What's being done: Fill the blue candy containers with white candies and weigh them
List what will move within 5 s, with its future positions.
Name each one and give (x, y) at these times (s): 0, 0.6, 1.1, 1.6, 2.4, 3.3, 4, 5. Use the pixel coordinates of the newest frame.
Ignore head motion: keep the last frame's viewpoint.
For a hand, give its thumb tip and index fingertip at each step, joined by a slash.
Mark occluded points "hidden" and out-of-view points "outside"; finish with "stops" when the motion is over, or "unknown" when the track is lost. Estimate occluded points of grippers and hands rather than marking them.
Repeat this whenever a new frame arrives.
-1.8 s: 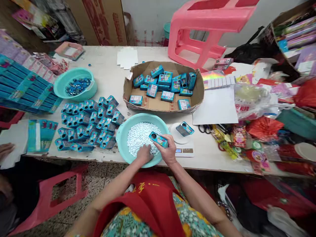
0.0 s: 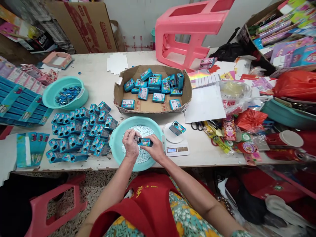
blue candy container: (144, 142) (147, 140) (147, 140) (150, 139) (196, 150) (176, 135) (178, 132) (149, 145)
blue candy container: (177, 128) (177, 128) (177, 128) (177, 128) (175, 123) hidden (101, 159) (101, 159)
handful of white candies: (135, 138) hidden hidden hidden hidden hidden hidden (127, 141)
left hand: (134, 130)/(136, 134) (132, 128)/(133, 134) (135, 131)/(137, 136) (141, 131)/(143, 135) (172, 128)/(173, 121) unknown
right hand: (141, 145)/(143, 139) (145, 145)/(148, 137) (144, 145)/(148, 137) (149, 143)/(153, 136) (195, 151)/(200, 147) (194, 142)/(193, 140) (173, 135)/(179, 129) (146, 150)/(148, 142)

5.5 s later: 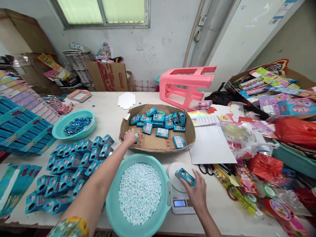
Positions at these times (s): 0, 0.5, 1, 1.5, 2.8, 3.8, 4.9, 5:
blue candy container: (135, 138) (142, 134) (168, 177) (161, 179) (142, 195) (144, 194) (147, 197) (147, 196)
handful of white candies: hidden hidden hidden hidden (133, 192) (130, 186) (138, 192) (136, 189)
left hand: (138, 137)/(135, 131) (147, 137)/(146, 132) (153, 172)/(151, 166) (143, 216)/(144, 209) (132, 179)/(132, 181) (128, 175)/(131, 180) (137, 181)/(137, 182) (136, 179)/(136, 180)
right hand: (184, 180)/(192, 171) (181, 190)/(188, 178) (165, 177)/(169, 173) (157, 186)/(162, 179) (137, 203)/(139, 193) (140, 202)/(143, 190) (144, 203)/(145, 192) (144, 202)/(145, 191)

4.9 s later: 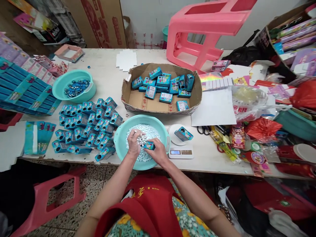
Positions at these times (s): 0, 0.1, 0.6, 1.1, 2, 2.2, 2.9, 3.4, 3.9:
blue candy container: (148, 145) (149, 144) (150, 141) (149, 141) (149, 143) (151, 144) (171, 151) (212, 154) (213, 156)
left hand: (140, 131)/(139, 133) (139, 129)/(139, 131) (140, 125)/(140, 130) (138, 124)/(140, 130) (142, 128)/(142, 132) (149, 134)/(147, 137) (148, 136)/(147, 140) (152, 153)/(150, 154) (141, 131)/(141, 137)
right hand: (146, 148)/(147, 141) (146, 147)/(147, 140) (146, 146)/(147, 139) (145, 145)/(147, 138) (147, 146)/(148, 139) (147, 147)/(149, 141) (168, 155)/(172, 146) (211, 153)/(219, 154) (183, 133)/(188, 128)

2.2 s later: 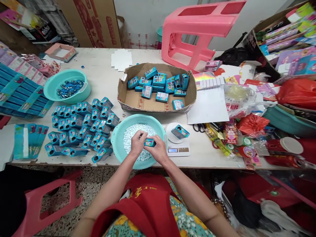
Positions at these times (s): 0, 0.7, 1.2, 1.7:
blue candy container: (149, 142) (169, 148) (208, 150) (208, 151)
left hand: (146, 133)/(145, 136) (145, 135)/(145, 139) (150, 152)/(147, 154) (138, 131)/(138, 136)
right hand: (145, 146)/(146, 139) (165, 153)/(169, 144) (206, 150)/(214, 150) (179, 131)/(184, 126)

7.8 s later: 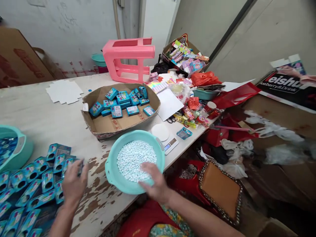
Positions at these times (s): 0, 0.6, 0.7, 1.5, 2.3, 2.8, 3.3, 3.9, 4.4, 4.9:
blue candy container: (184, 134) (173, 130) (166, 129) (163, 128) (163, 128) (163, 128) (163, 128) (164, 126) (147, 153) (146, 153)
blue candy container: (117, 111) (117, 111) (117, 111) (127, 112) (146, 161) (161, 161) (174, 145) (185, 132) stops
handful of white candies: hidden hidden hidden hidden hidden hidden hidden (142, 152) (146, 147) (147, 144)
left hand: (89, 165)/(87, 159) (154, 163)/(149, 158) (152, 158)/(148, 153) (134, 110)/(127, 105) (145, 148)/(149, 149) (157, 145)/(157, 148) (157, 163)/(155, 167) (139, 145)/(141, 150) (137, 138)/(143, 144) (138, 135)/(142, 142)
right hand: (142, 183)/(142, 168) (179, 126)/(178, 123) (172, 127)/(170, 124) (187, 141)/(186, 137) (162, 162)/(158, 146) (172, 155)/(170, 148) unknown

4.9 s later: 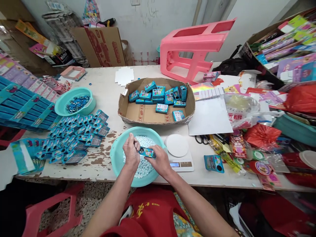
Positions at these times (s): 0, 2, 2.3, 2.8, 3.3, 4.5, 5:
blue candy container: (146, 152) (182, 143) (182, 143) (182, 143) (183, 144) (139, 155) (158, 157)
blue candy container: hidden (155, 103) (150, 115) stops
handful of white candies: (137, 146) hidden hidden hidden hidden (124, 151) hidden
left hand: (134, 133)/(136, 141) (160, 104)/(158, 98) (154, 117)/(154, 114) (178, 135)/(178, 134) (150, 168)/(148, 168) (119, 140)/(123, 148) (135, 141)/(134, 145)

